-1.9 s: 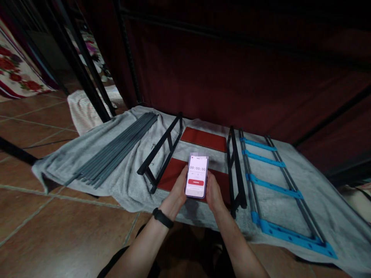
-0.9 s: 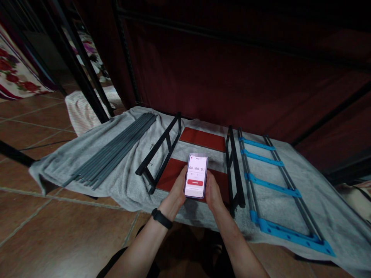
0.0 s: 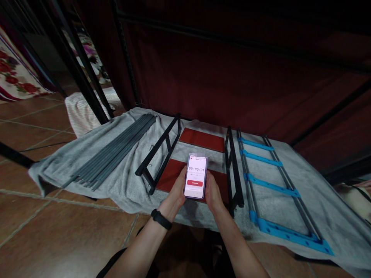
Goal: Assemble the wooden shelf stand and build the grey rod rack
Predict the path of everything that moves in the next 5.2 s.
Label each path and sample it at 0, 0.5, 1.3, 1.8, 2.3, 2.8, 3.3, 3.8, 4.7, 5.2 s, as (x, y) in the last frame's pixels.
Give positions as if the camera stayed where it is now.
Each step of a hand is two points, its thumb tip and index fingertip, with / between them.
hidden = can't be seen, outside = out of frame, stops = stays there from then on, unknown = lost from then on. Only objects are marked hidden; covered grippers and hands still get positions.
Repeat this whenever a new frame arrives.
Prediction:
smartphone with timer screen: (195, 178) (197, 178) (200, 180) (223, 182) (309, 241) (355, 271) (337, 250) outside (351, 269) (357, 274)
left hand: (189, 167)/(195, 171) (190, 167)/(195, 169) (189, 170)/(197, 172) (204, 166)/(210, 171) (212, 166)/(209, 165) (215, 178)/(210, 176) (192, 199)/(188, 200) (192, 200)/(191, 202) (194, 203)/(192, 203) (195, 205)/(192, 204)
right hand: (207, 171)/(200, 171) (207, 172)/(201, 172) (212, 176)/(205, 174) (241, 181)/(230, 176) (352, 252)/(316, 231) outside/(359, 263) outside/(346, 248) outside/(368, 274) outside/(359, 262) outside/(363, 269)

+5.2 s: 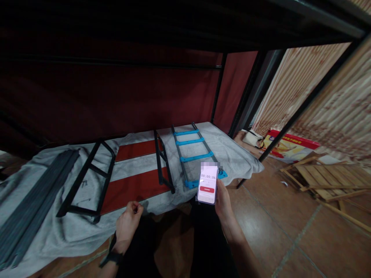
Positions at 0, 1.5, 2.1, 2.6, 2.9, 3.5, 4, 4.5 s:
smartphone with timer screen: (208, 184) (211, 181) (212, 181) (216, 178) stops
right hand: (216, 180)/(212, 180) (221, 178)/(216, 178) (222, 177)/(217, 176) (225, 175)/(220, 175) stops

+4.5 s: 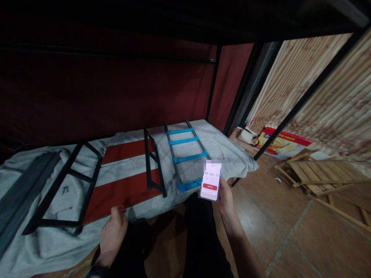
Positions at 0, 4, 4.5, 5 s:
smartphone with timer screen: (211, 181) (210, 163) stops
black metal side frame: (70, 183) (72, 189) (72, 186) (77, 186)
black metal side frame: (153, 161) hidden (166, 161) (164, 161)
left hand: (123, 213)/(122, 211) (67, 229)/(67, 226) (75, 218)/(80, 221) (82, 217)/(84, 222)

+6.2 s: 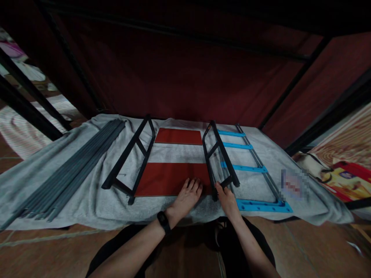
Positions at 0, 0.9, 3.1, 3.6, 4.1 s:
left hand: (194, 193)/(203, 185) (196, 196)/(205, 185) (199, 167)/(195, 160) (204, 178)/(202, 171) (215, 186)/(225, 172)
right hand: (216, 184)/(214, 192) (216, 192)/(216, 193) unknown

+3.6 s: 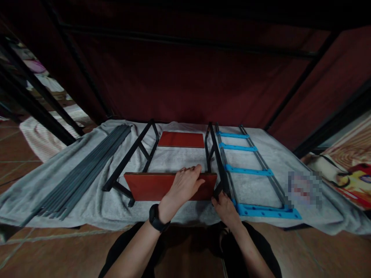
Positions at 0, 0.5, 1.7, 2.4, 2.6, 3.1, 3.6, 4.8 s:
large red-brown wooden board: (171, 186) (166, 190) (162, 186) stops
left hand: (203, 181)/(201, 174) (214, 189)/(224, 175) (210, 179)/(223, 174) stops

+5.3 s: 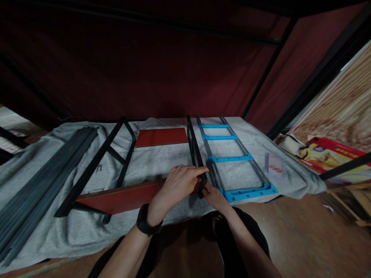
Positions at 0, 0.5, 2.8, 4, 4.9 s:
large red-brown wooden board: (139, 196) (140, 197) (169, 192) (142, 202) (140, 199)

